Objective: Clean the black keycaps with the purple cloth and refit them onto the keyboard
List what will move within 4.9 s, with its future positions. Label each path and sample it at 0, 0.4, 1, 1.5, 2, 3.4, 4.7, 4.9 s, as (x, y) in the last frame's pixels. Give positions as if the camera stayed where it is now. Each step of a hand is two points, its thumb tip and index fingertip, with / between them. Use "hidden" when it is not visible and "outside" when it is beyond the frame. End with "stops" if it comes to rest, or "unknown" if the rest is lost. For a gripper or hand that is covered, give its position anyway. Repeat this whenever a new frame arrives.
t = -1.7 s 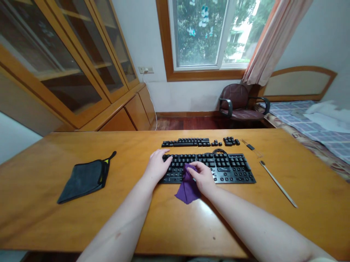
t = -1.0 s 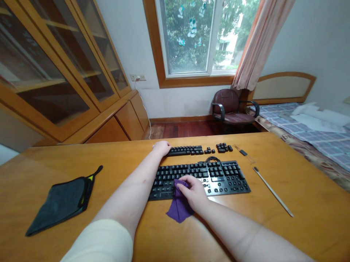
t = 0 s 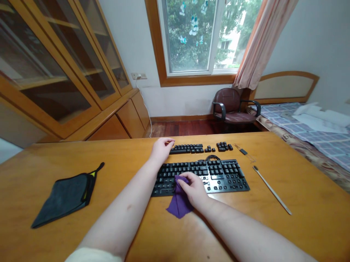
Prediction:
black keycap: (173, 142) (170, 169) (179, 175) stops
left hand: (172, 143)/(173, 142) (171, 173)/(170, 166) (177, 179)/(177, 174) (177, 180)/(177, 176) (177, 180)/(178, 174) (177, 177)/(180, 172) (178, 179)/(179, 176) (179, 179)/(179, 175)
right hand: (179, 180)/(178, 179) (182, 176)/(180, 171) (182, 179)/(179, 172) (183, 178)/(179, 173) (181, 180)/(178, 172) (183, 177)/(181, 172) (181, 181)/(179, 177) (182, 178)/(180, 176)

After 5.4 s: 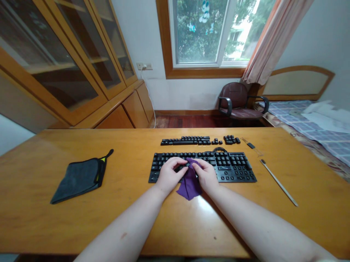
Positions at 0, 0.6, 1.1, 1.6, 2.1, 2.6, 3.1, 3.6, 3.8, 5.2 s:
black keycap: (188, 165) (185, 167) (188, 164) (185, 162) (172, 156) hidden hidden hidden hidden hidden
left hand: (187, 168)/(187, 164) (185, 171)/(188, 163) (185, 167)/(186, 163) (185, 166)/(186, 158) (174, 157)/(175, 153) (175, 168)/(177, 165) (175, 168)/(177, 166) (175, 169)/(176, 166) stops

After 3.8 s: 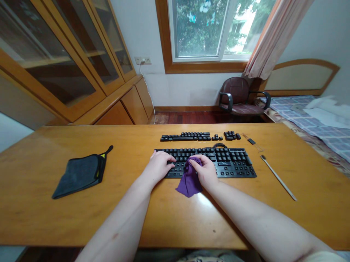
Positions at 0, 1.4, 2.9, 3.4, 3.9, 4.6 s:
left hand: (174, 165)/(176, 162) (174, 163)/(174, 162) (174, 162)/(165, 144) (171, 154)/(166, 143) (180, 132)/(181, 132) (179, 129)/(178, 128)

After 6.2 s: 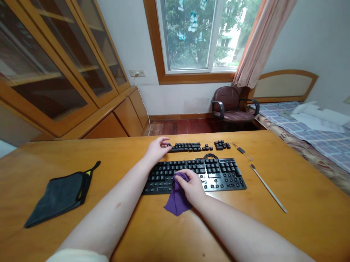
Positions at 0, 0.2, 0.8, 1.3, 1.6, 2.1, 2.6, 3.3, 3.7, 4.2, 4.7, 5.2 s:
purple cloth: (178, 198) (178, 196) stops
black keycap: (168, 144) (174, 171) (168, 175) (168, 179) (168, 177) (169, 176) (170, 176) (167, 179) (167, 177) (168, 176) (164, 180) (165, 178)
left hand: (170, 147)/(170, 140) (177, 170)/(177, 164) (176, 177)/(177, 170) (178, 179)/(175, 174) (178, 177)/(176, 173) (178, 177)/(175, 170) (177, 176)/(179, 170) (179, 180)/(173, 175) (179, 178)/(175, 174) (177, 177)/(175, 171) (175, 179)/(179, 173) (175, 178)/(179, 173)
right hand: (177, 176)/(175, 174) (178, 175)/(178, 171) (179, 175)/(178, 169) (179, 175)/(177, 175) (179, 176)/(177, 173) (180, 173)/(179, 169) (181, 171)/(181, 168) (178, 175)/(177, 174) (179, 175)/(177, 173) (181, 172)/(180, 171) stops

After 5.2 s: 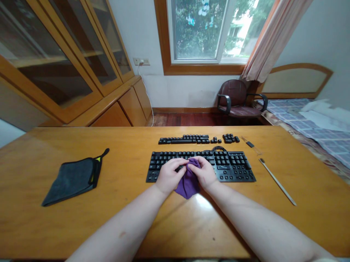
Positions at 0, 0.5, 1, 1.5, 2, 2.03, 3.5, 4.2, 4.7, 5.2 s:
purple cloth: (188, 182) (187, 182) (187, 182) (191, 179) (192, 178) (192, 178) (192, 178) (191, 180) (186, 171) (189, 172)
black keycap: (186, 164) (188, 161) (186, 161) (179, 156) (176, 166) (176, 167) hidden hidden hidden hidden
left hand: (185, 167)/(190, 163) (185, 163)/(188, 159) (185, 164)/(187, 158) (179, 159)/(179, 155) (176, 168)/(177, 165) (176, 168)/(177, 165) (180, 179)/(179, 167) (188, 169)/(189, 168) (177, 159)/(176, 159) (179, 162)/(179, 152)
right hand: (189, 165)/(190, 161) (192, 162)/(190, 158) (190, 163)/(190, 160) (196, 161)/(196, 158) (197, 159)/(196, 157) (196, 159)/(196, 157) (198, 158)/(196, 156) (198, 163)/(191, 159) (191, 164)/(189, 165) (195, 164)/(195, 158)

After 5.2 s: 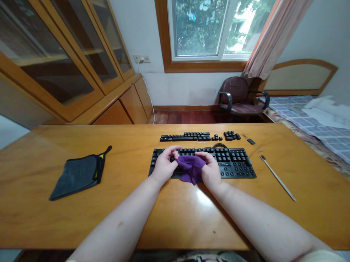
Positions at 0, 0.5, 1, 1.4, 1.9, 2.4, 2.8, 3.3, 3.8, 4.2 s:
black keycap: (185, 133) (185, 133) (185, 133) (185, 133) (185, 133) (185, 133) (185, 134) (186, 135) (186, 136) (183, 157)
left hand: (180, 159)/(180, 149) (176, 159)/(178, 162) (185, 157)/(185, 157) (187, 162)/(187, 161) (180, 155)/(180, 151) (184, 128)/(184, 129) (187, 132)/(186, 134) (186, 134)/(185, 133) (187, 139)/(187, 137) (184, 161)/(184, 153)
right hand: (196, 160)/(197, 155) (199, 158)/(197, 156) (199, 160)/(196, 164) (201, 159)/(194, 163) (196, 158)/(195, 159) (200, 155)/(200, 159) (200, 155)/(200, 159) (200, 154)/(200, 160) (200, 157)/(195, 159) (194, 159)/(188, 161)

